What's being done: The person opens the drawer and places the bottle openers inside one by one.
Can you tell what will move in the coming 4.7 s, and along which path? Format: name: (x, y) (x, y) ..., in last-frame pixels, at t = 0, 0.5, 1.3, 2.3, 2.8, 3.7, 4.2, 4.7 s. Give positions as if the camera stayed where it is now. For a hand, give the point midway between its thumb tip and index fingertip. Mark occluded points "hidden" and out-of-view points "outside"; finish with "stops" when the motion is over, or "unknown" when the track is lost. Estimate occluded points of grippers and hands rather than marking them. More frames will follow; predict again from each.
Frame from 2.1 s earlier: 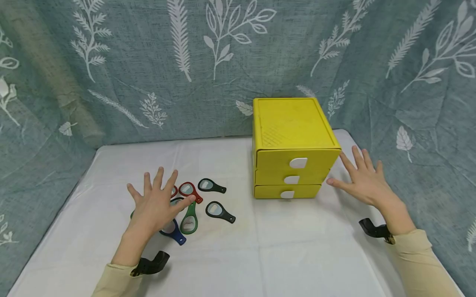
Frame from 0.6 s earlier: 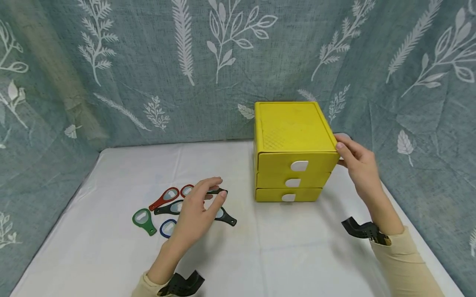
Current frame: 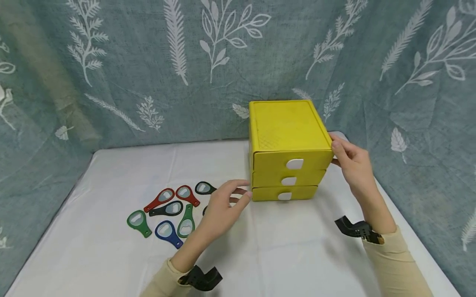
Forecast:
yellow top drawer with white handle: (292, 162) (292, 162) (293, 161) (294, 161) (295, 164) (296, 164) (295, 165) (297, 172)
left hand: (242, 187) (269, 171) (279, 164) (278, 165) (281, 168) (281, 168) (280, 168) (284, 177)

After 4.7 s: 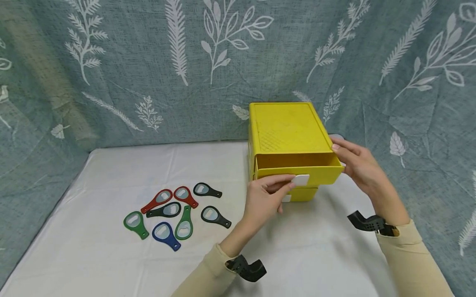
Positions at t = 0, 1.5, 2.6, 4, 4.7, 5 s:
yellow top drawer with white handle: (297, 174) (300, 184) stops
left hand: (284, 180) (285, 198) (201, 207) (202, 213) stops

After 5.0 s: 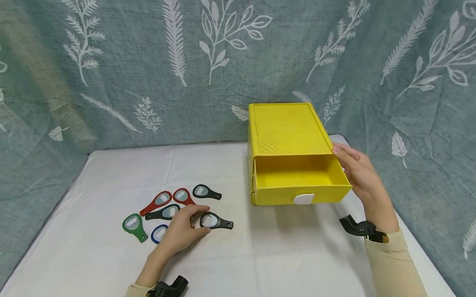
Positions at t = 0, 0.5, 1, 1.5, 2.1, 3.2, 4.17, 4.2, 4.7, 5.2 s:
black bottle opener: (215, 221) (213, 221) (210, 218) (209, 216) (198, 201) (246, 161) (276, 185) stops
left hand: (202, 217) (201, 217) (200, 215) (200, 213) (187, 200) (232, 162) (256, 163) (254, 163) (187, 177) (173, 198)

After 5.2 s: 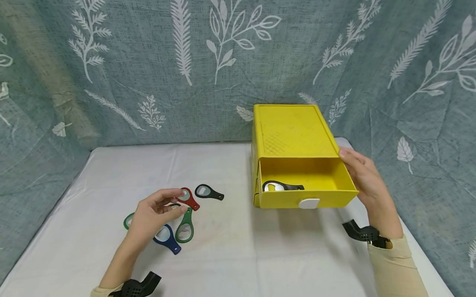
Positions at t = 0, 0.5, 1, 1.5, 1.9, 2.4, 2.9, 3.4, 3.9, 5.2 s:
green bottle opener: (185, 227) (185, 227) (187, 227) (198, 226) (198, 227) (196, 227) (199, 225) (198, 223) (197, 222) (194, 217)
left hand: (177, 198) (178, 215) (180, 217) (187, 218) (189, 218) (185, 218) (185, 220) (183, 219) (181, 219) (180, 217)

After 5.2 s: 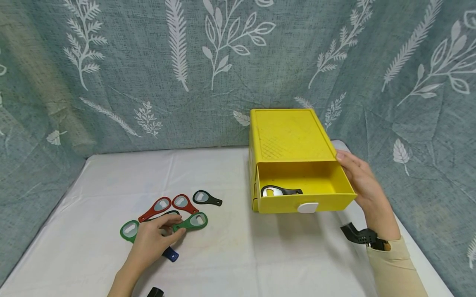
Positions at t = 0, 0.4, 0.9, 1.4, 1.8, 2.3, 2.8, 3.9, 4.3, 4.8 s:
green bottle opener: (192, 223) (192, 223) (195, 227) (195, 220) (201, 211) (224, 172) (274, 168) (289, 193) stops
left hand: (178, 223) (177, 222) (180, 224) (177, 221) (181, 212) (200, 178) (251, 171) (172, 199) (146, 212) (147, 216)

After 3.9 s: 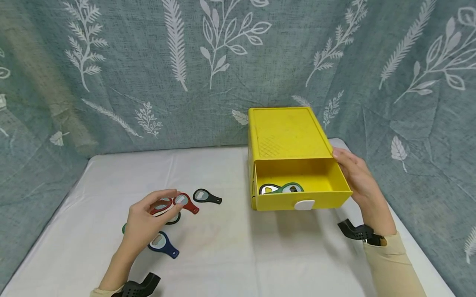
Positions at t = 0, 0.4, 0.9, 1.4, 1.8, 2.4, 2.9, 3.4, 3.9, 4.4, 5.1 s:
left hand: (172, 197) (146, 210) (148, 214) (151, 217) (150, 219) (147, 221) (146, 223) (146, 220) (146, 217) stops

